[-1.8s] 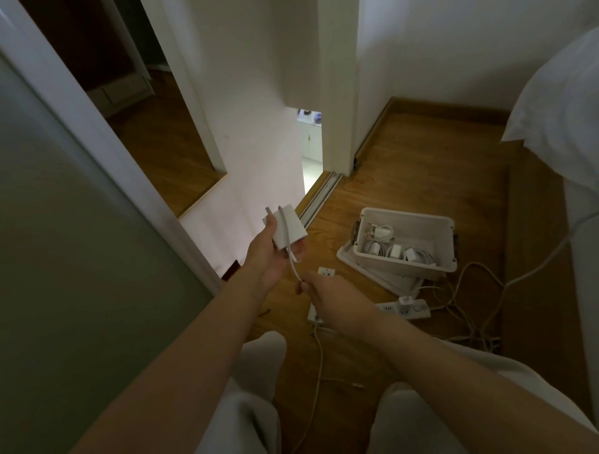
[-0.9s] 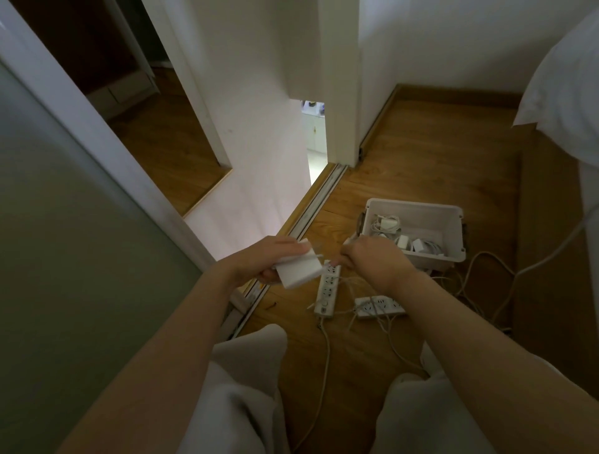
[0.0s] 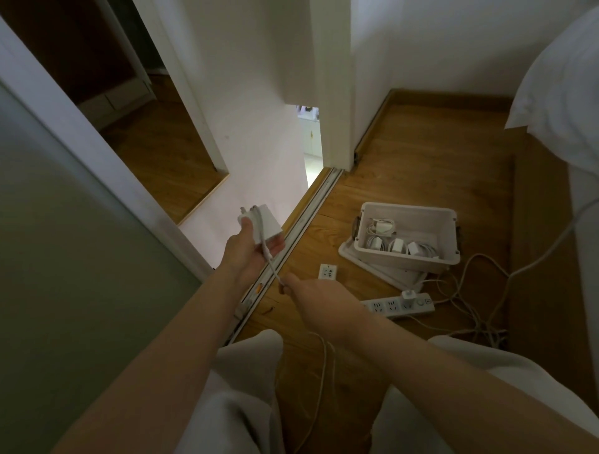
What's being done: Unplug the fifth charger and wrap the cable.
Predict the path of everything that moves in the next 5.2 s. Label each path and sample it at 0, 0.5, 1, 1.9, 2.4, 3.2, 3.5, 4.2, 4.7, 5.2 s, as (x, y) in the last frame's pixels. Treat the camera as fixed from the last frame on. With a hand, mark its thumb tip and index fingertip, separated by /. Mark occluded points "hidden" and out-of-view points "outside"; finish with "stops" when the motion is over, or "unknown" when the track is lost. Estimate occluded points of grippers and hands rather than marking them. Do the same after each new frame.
large white charger with grey cable: (262, 225) (292, 235) (296, 258) (275, 213) (299, 239) (311, 238) (319, 231) (285, 205) (318, 247) (318, 263)
left hand: (255, 217)/(265, 225) (282, 210)/(309, 220) (299, 238)/(298, 242) (263, 207)/(281, 213) (293, 211)/(317, 226) (313, 235)/(309, 219) (319, 230)/(314, 213) (273, 199)/(291, 201) (316, 223)/(339, 236) (331, 239)/(330, 255)
right hand: (291, 295)/(277, 281) (324, 264)/(331, 277) (344, 228)/(350, 234) (290, 300)/(276, 276) (333, 255)/(337, 262) (354, 212)/(359, 227) (367, 202)/(369, 222) (306, 276)/(300, 287) (339, 266)/(345, 276) (339, 260)/(353, 262)

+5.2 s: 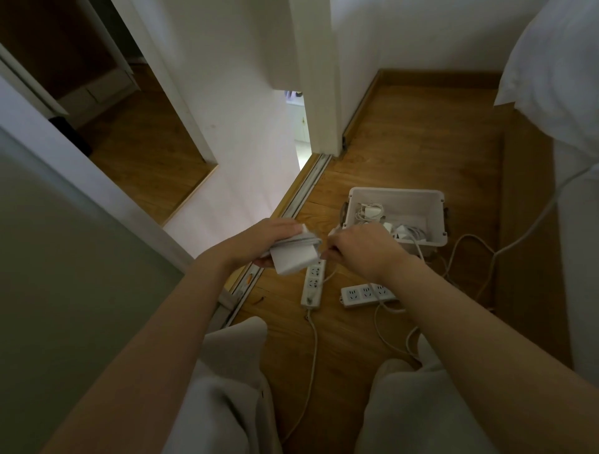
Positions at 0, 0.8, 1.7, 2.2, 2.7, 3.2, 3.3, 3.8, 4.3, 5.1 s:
large white charger with grey cable: (295, 251) (267, 232) (310, 250) (278, 230) (297, 214) (293, 231) (291, 243) (293, 244) (280, 210) (293, 238)
left hand: (305, 226)/(306, 242) (266, 220)/(261, 211) (316, 235)/(320, 229) (276, 216)/(269, 209) (284, 199)/(286, 206) (289, 202)/(309, 212) (297, 221)/(306, 233) (296, 227)/(291, 225) (268, 193)/(277, 207) (297, 218)/(302, 229)
right hand: (316, 247)/(332, 249) (348, 229)/(337, 227) (333, 236)/(330, 243) (328, 238)/(324, 251) (297, 267)/(286, 254) (331, 248)/(335, 262) (336, 242)/(344, 254) (328, 226)/(330, 238) (290, 273)/(273, 259) (324, 241)/(327, 255)

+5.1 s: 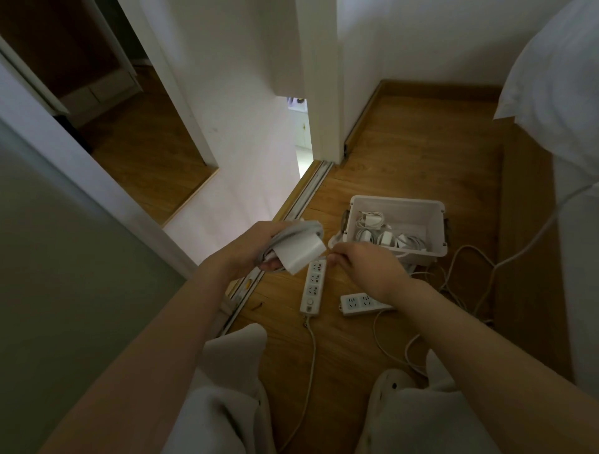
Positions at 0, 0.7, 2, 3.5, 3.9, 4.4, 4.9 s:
large white charger with grey cable: (298, 246) (292, 233) (297, 223) (308, 246) (288, 234) (302, 225) (308, 232)
left hand: (303, 227)/(307, 237) (294, 222)/(280, 220) (282, 197)/(312, 217) (307, 221)/(325, 240) (289, 212)/(303, 224) (290, 198)/(318, 219) (302, 210)/(326, 230)
right hand: (329, 250)/(331, 264) (320, 247)/(311, 248) (331, 231)/(327, 228) (326, 227)/(324, 227) (314, 216)/(311, 216) (335, 234)/(321, 238) (329, 238)/(318, 238)

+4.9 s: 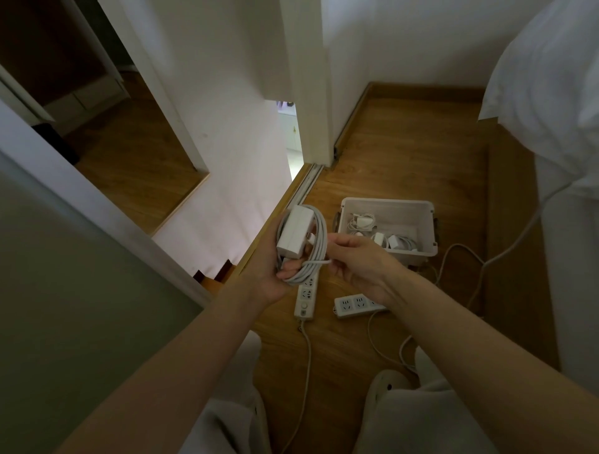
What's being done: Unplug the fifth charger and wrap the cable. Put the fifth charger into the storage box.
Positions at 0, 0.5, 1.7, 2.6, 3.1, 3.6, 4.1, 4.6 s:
large white charger with grey cable: (298, 238) (298, 243) (293, 233) (325, 232) (319, 214) (339, 232) (379, 251) (388, 219)
left hand: (292, 216)/(316, 235) (290, 221)/(311, 240) (287, 205)/(310, 220) (307, 216)/(315, 206) (305, 200)/(310, 184) (351, 245)/(338, 210) (383, 270)/(376, 242) (367, 251)/(370, 242)
right hand: (319, 242)/(308, 243) (306, 244)/(315, 224) (321, 228)/(327, 228) (308, 222)/(318, 224) (316, 213)/(324, 201) (345, 220)/(329, 231) (376, 245)/(371, 249) (387, 228)/(389, 209)

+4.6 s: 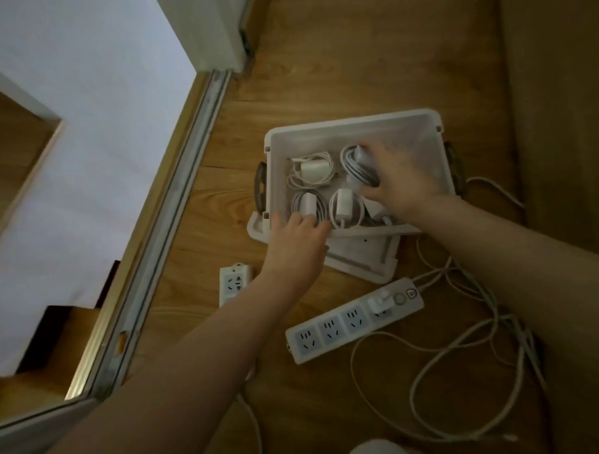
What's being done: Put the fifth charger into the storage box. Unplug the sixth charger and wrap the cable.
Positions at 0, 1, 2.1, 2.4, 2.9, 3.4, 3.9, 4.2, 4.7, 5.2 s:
small white charger with white cable: (380, 301) hidden hidden hidden (330, 282) (306, 265) hidden hidden hidden hidden
white four-socket power strip: (355, 320) (355, 320) (306, 330) (297, 332) (289, 341) hidden hidden hidden hidden hidden
left hand: (328, 240)/(330, 219) (304, 268)/(313, 248) (315, 323)/(316, 293) (315, 324)/(315, 292) (317, 320)/(318, 286) (298, 260)/(340, 282) outside unknown
right hand: (360, 184)/(358, 143) (346, 272)/(335, 256) (343, 309)/(340, 302) (339, 308)/(337, 303) (329, 287)/(340, 272) (334, 272)/(322, 226) (131, 341)/(159, 422) unknown

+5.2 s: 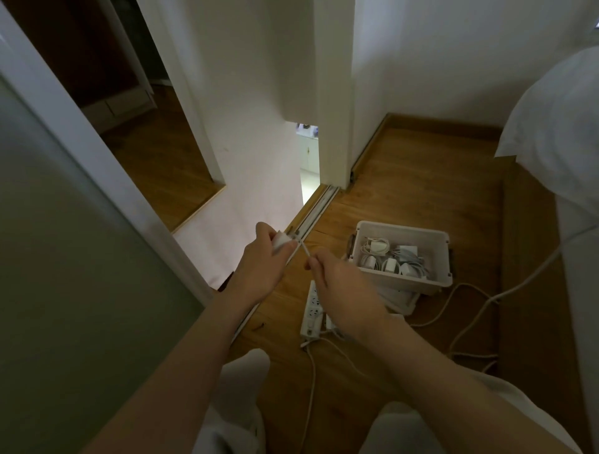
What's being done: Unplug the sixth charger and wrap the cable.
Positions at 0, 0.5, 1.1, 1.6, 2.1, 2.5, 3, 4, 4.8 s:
small white charger with white cable: (283, 242) (288, 239) (294, 227) (309, 266) (312, 283) (318, 262) (309, 239) (303, 227) (289, 234)
left hand: (294, 236)/(282, 231) (289, 227)/(282, 226) (292, 215)/(311, 220) (324, 242)/(321, 267) (325, 266)/(325, 272) (328, 264)/(328, 245) (316, 233)/(311, 220) (300, 218)/(318, 219) (267, 213)/(286, 232)
right hand: (306, 254)/(302, 264) (297, 272)/(292, 271) (324, 287)/(319, 286) (341, 281)/(335, 282) (350, 283)/(339, 283) (336, 263)/(344, 271) (339, 248)/(335, 263) (327, 270)/(322, 279) (344, 284)/(329, 285)

